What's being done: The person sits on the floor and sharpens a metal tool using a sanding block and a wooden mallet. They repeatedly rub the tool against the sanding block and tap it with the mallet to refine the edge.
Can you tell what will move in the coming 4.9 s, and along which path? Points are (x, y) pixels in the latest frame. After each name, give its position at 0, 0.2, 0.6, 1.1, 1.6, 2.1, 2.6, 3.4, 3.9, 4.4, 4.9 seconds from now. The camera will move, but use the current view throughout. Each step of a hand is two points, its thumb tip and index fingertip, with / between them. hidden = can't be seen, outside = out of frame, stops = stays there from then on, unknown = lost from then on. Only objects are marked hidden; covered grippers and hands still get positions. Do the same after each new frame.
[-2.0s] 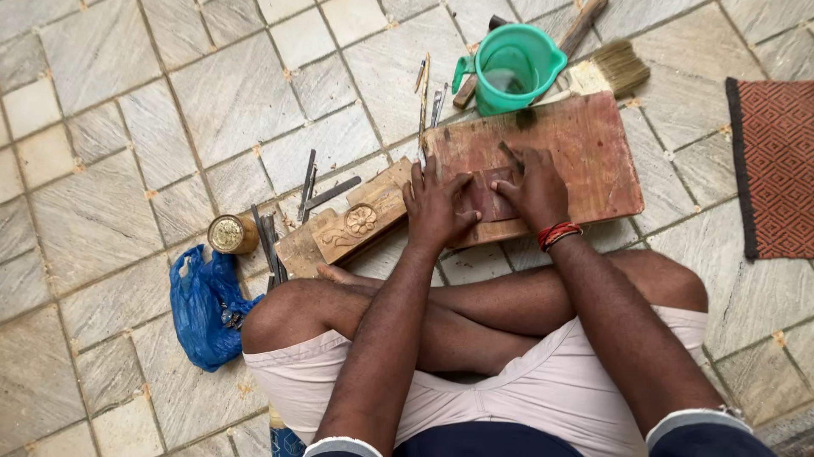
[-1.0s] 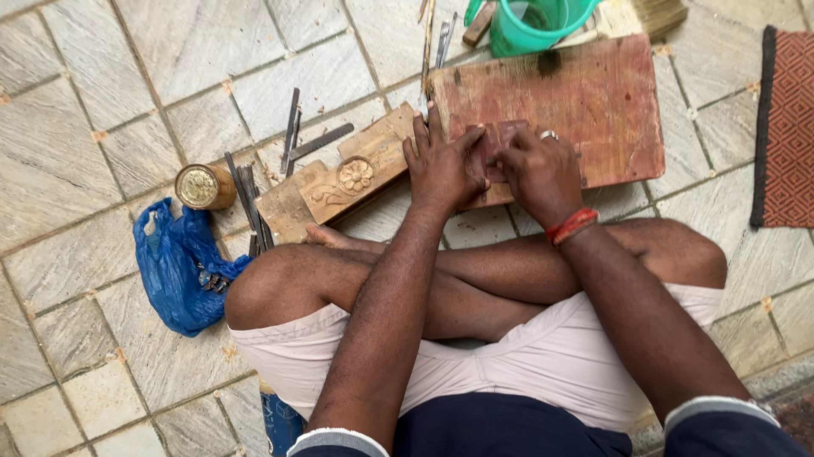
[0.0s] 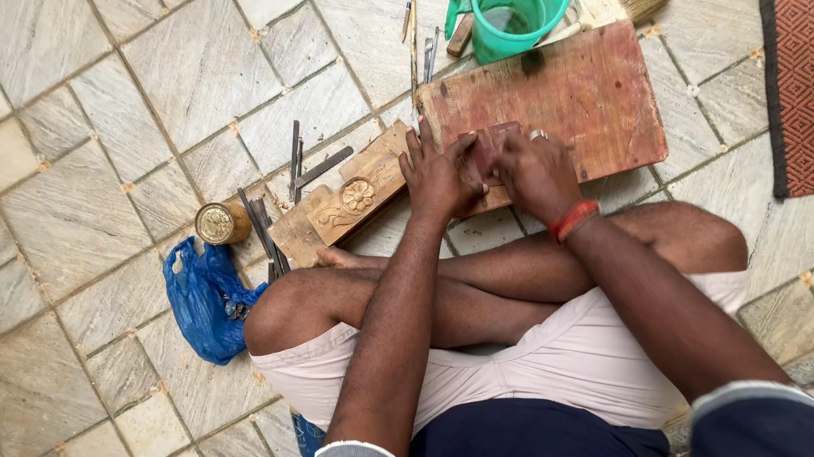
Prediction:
thin dark metal chisel: hidden (522, 137) (530, 144) (529, 153) (529, 162) hidden hidden (524, 168) (505, 127) (533, 144) (472, 172)
left hand: (489, 193)/(470, 140) (485, 194)/(470, 142) (481, 193)/(472, 143) (483, 188)/(471, 143) (480, 192)/(467, 141) (485, 195)/(466, 142) (487, 185)/(468, 133) (483, 184)/(463, 132) (486, 187)/(462, 125) (480, 187)/(447, 117) (465, 139)/(493, 171)
right hand: (494, 165)/(494, 168) (493, 157)/(497, 157) (495, 157)/(499, 159) (488, 160)/(492, 161) (489, 173)/(495, 172) (491, 147)/(495, 155) (489, 162)/(486, 159) (487, 175)/(490, 171) (489, 126)/(487, 123) (538, 120)/(526, 119) (477, 176)/(469, 174)

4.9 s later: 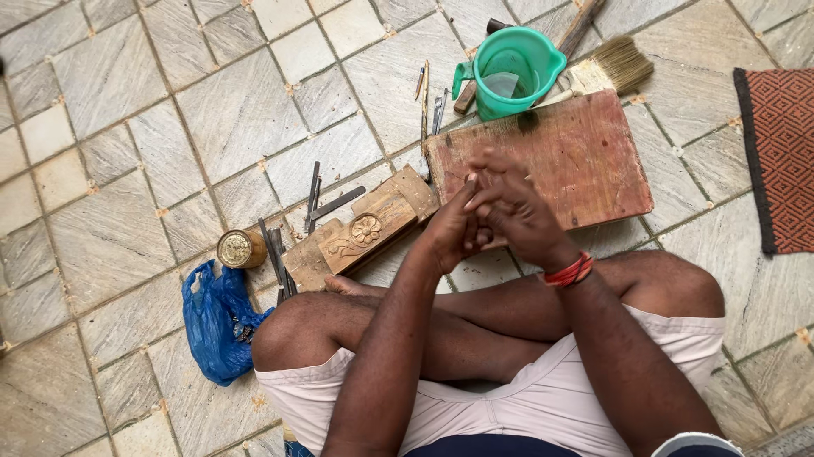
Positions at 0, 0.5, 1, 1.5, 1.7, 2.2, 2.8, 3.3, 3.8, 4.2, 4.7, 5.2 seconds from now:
thin dark metal chisel: (476, 209) (432, 194) (460, 185) (449, 183) (444, 180) (448, 179) (457, 180) (445, 183) (439, 183) (448, 181) (426, 187) (434, 190)
reddish-brown sanding block: (491, 194) (490, 194) (497, 178) (489, 165) (485, 169) (488, 184) (488, 183) (471, 180) (502, 184) (492, 209) (471, 229) (461, 228)
left hand: (471, 182)/(496, 211) (434, 175)/(447, 178) (485, 180)/(480, 188) (484, 175)/(465, 170) (477, 173)/(465, 172) (480, 177)/(470, 176) (483, 184)/(478, 187) (459, 184)/(465, 188) (441, 173)/(457, 170) (455, 161)/(461, 163) (400, 154)/(432, 174) (411, 160)/(434, 187)
right hand: (478, 210)/(471, 208) (503, 195)/(520, 196) (490, 193)/(515, 170) (485, 189)/(493, 175) (486, 192)/(487, 181) (484, 208)/(493, 169) (487, 200)/(494, 174) (489, 199)/(478, 167) (504, 184)/(499, 170) (497, 204)/(487, 194) (471, 229)/(469, 209) (460, 227)/(457, 209)

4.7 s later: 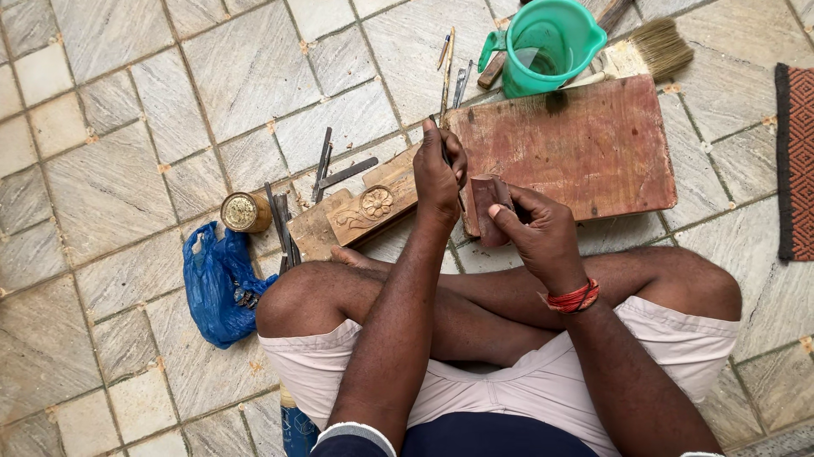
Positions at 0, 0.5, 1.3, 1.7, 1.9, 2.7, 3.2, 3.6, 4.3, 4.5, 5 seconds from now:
thin dark metal chisel: (448, 161) (457, 165) (450, 165) (443, 174) (450, 175) (454, 176) (447, 171) (456, 179) (455, 177) (444, 174) (445, 178)
reddish-brown sanding block: (492, 209) (482, 208) (477, 209) (491, 255) (492, 225) (486, 226) (506, 256) (489, 228) (482, 231) (478, 244) (602, 173)
left hand: (423, 123)/(455, 147) (435, 130)/(457, 162) (428, 130)/(449, 164) (418, 127)/(438, 163) (430, 125)/(447, 167) (434, 130)/(451, 170) (425, 133)/(442, 174) (435, 132)/(451, 175) (432, 131)/(449, 176) (425, 130)/(443, 175) (429, 121)/(440, 177)
right hand: (493, 210)/(492, 188) (483, 206)/(480, 188) (480, 204)/(478, 187) (496, 237)/(485, 225) (497, 214)/(494, 198) (487, 221)/(486, 195) (508, 260)/(502, 235) (483, 223)/(484, 195) (476, 237)/(480, 206) (479, 254)/(477, 229) (617, 183)/(613, 171)

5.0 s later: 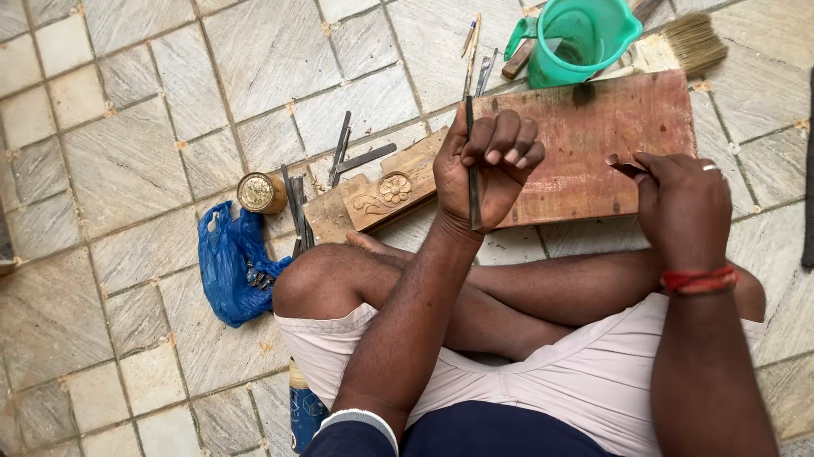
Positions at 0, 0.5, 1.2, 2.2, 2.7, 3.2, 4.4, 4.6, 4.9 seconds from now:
thin dark metal chisel: (472, 163) (466, 160) (501, 188) (531, 158) (490, 149) (391, 128) (485, 122) (488, 123) (494, 118)
reddish-brown sanding block: (628, 166) (613, 160) (636, 153) stops
flat wooden mallet stick: (645, 10) (645, 10) (645, 10) (645, 10) (645, 10) (645, 10) (535, 101) (540, 63) (501, 83)
left hand: (460, 102)/(467, 162) (442, 107)/(460, 153) (458, 158)/(483, 169) (525, 147)/(529, 146) (510, 146)/(500, 136) (409, 124)/(389, 115) (490, 145)/(488, 121) (491, 144)/(493, 125) (498, 144)/(499, 129)
right hand: (644, 176)/(640, 164) (609, 170)/(620, 142) (516, 206)/(524, 195) (597, 182)/(586, 172) (609, 157)/(599, 144) (631, 26)/(663, 8) (602, 172)/(594, 124) (575, 98)/(580, 41) (555, 117)/(549, 84)

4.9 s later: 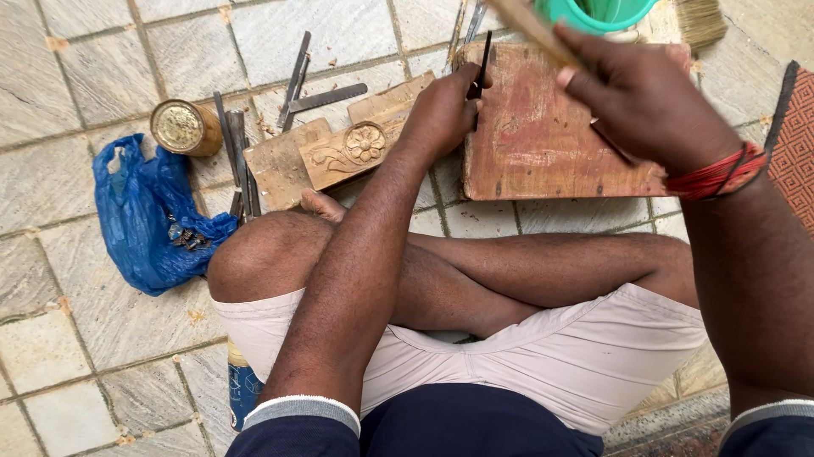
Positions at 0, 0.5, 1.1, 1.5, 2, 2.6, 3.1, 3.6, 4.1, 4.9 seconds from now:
thin dark metal chisel: (482, 70) (480, 76) (483, 82) (482, 86) (478, 83) (479, 78) (471, 79) (473, 84) stops
flat wooden mallet stick: (537, 30) (553, 22) (580, 22) (523, 51) (584, 24) (597, 24) (523, 37) (561, 28) (572, 29) (580, 30)
left hand: (482, 103)/(485, 85) (479, 106)/(482, 88) (475, 113)/(482, 95) (481, 114)/(482, 98) (480, 105)/(480, 91) (478, 108)/(477, 89) (474, 108)/(473, 89) (478, 113)/(474, 97) (478, 121)/(471, 102) (479, 113)/(474, 92)
right hand: (571, 87)/(567, 42) (571, 64)/(573, 20) (576, 42)/outside (578, 95)/(572, 57) (588, 51)/(591, 49) (583, 43)/(575, 19) (565, 101)/(561, 58) (568, 65)/(576, 28) (569, 63)/(570, 29) (588, 66)/(586, 19)

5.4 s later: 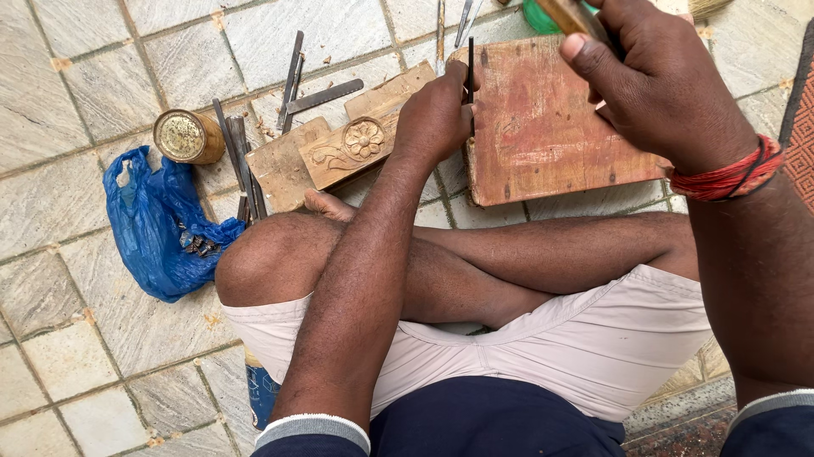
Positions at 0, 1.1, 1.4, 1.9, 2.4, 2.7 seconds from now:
flat wooden mallet stick: (572, 18) (547, 19) (537, 20) (570, 16) (491, 46) (510, 43)
left hand: (475, 109)/(467, 87) (477, 118)/(463, 100) (474, 118)/(462, 103) (467, 109)/(462, 85) stops
right hand: (568, 46)/(568, 17) (556, 54)/(569, 5) (560, 67)/(572, 18) (591, 55)/(592, 54) (546, 88)/(543, 45) (549, 80)/(544, 22)

